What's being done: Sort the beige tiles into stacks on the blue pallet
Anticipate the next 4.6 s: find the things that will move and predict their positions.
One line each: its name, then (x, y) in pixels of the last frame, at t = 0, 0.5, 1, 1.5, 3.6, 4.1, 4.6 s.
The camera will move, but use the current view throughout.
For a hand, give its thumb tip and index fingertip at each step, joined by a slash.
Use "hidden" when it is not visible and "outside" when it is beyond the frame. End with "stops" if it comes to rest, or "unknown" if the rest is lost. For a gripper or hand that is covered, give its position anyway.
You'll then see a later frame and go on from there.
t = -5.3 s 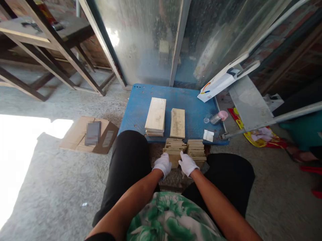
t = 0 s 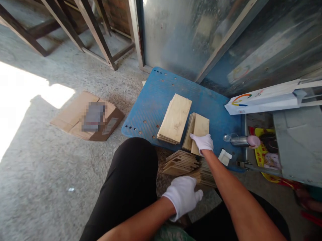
narrow beige tile: (201, 132) (197, 130) (197, 131) (194, 130) stops
left hand: (203, 193)/(195, 190) (203, 194)/(196, 193) (204, 195)/(196, 193) (198, 201)/(190, 194) (178, 185)/(176, 180) (181, 186)/(178, 180) (187, 177)/(181, 176)
right hand: (190, 135)/(205, 136) (186, 131)/(206, 133) (192, 132)/(206, 136) (203, 157)/(202, 157) (184, 185)/(185, 183) (184, 187)/(184, 180) (181, 185)/(183, 170)

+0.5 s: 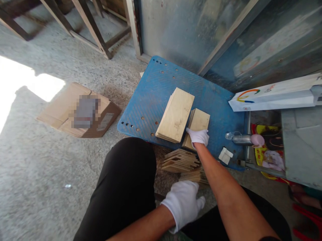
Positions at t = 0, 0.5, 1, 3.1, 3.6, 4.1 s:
left hand: (204, 200)/(196, 197) (206, 201)/(197, 197) (198, 205)/(190, 196) (177, 186)/(175, 180) (180, 186)/(177, 179) (187, 180)/(181, 177)
right hand: (187, 129)/(207, 131) (193, 130)/(207, 134) (204, 156)/(203, 155) (183, 184)/(184, 182) (183, 186)/(183, 179) (181, 186)/(182, 170)

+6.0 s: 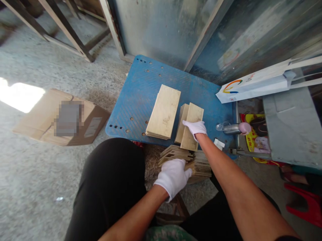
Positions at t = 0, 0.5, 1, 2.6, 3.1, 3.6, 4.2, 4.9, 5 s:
left hand: (190, 170)/(184, 169) (192, 176)/(186, 174) (194, 179)/(187, 177) unknown
right hand: (182, 122)/(204, 122) (179, 120)/(201, 120) (181, 118)/(201, 121) (179, 163)/(179, 165) (178, 162)/(179, 165) (178, 161)/(178, 166) (179, 161)/(179, 167) (178, 162)/(177, 162) (178, 162)/(177, 162)

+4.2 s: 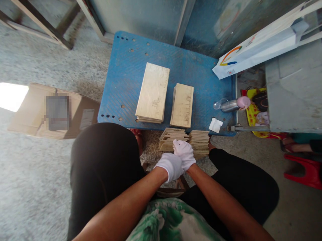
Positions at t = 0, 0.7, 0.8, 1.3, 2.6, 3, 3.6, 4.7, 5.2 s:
left hand: (184, 171)/(177, 168) (184, 168)/(178, 166) (184, 167)/(178, 165) (182, 166)/(177, 166) (165, 144)/(163, 142) (164, 151)/(162, 149) (165, 149)/(164, 148) (171, 151)/(166, 151) (172, 151)/(167, 151)
right hand: (175, 142)/(175, 148) (175, 144)/(174, 144) (174, 144)/(174, 144) (174, 144)/(174, 144) (177, 144)/(177, 139) (181, 144)/(185, 138) stops

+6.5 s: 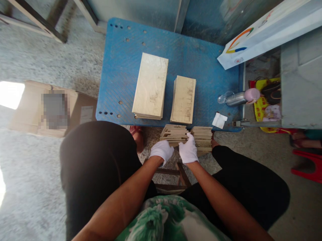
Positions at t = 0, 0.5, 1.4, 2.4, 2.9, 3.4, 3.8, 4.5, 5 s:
narrow beige tile: (175, 145) (176, 146) (180, 146) (191, 142) (184, 148) (182, 149) (181, 148) (189, 124) (187, 107)
left hand: (172, 147)/(167, 148) (170, 150)/(165, 150) (171, 153)/(168, 151) (190, 136)/(182, 144) (185, 135)/(177, 144) (187, 137)/(178, 146) (186, 137)/(179, 145) (190, 134)/(189, 139) (187, 139)/(186, 144)
right hand: (181, 143)/(188, 134) (181, 147)/(190, 134) (173, 154)/(172, 149) (202, 126)/(198, 122) (190, 130)/(187, 127) (172, 145)/(187, 127) (169, 147)/(183, 127) unknown

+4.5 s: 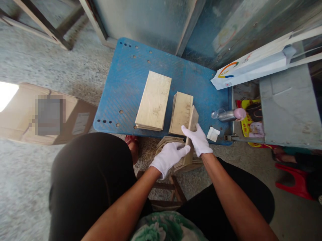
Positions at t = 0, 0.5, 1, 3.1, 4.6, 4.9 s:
narrow beige tile: (190, 137) (186, 121) (183, 114) stops
left hand: (191, 147)/(189, 151) (186, 152)/(185, 157) (186, 154)/(184, 160) unknown

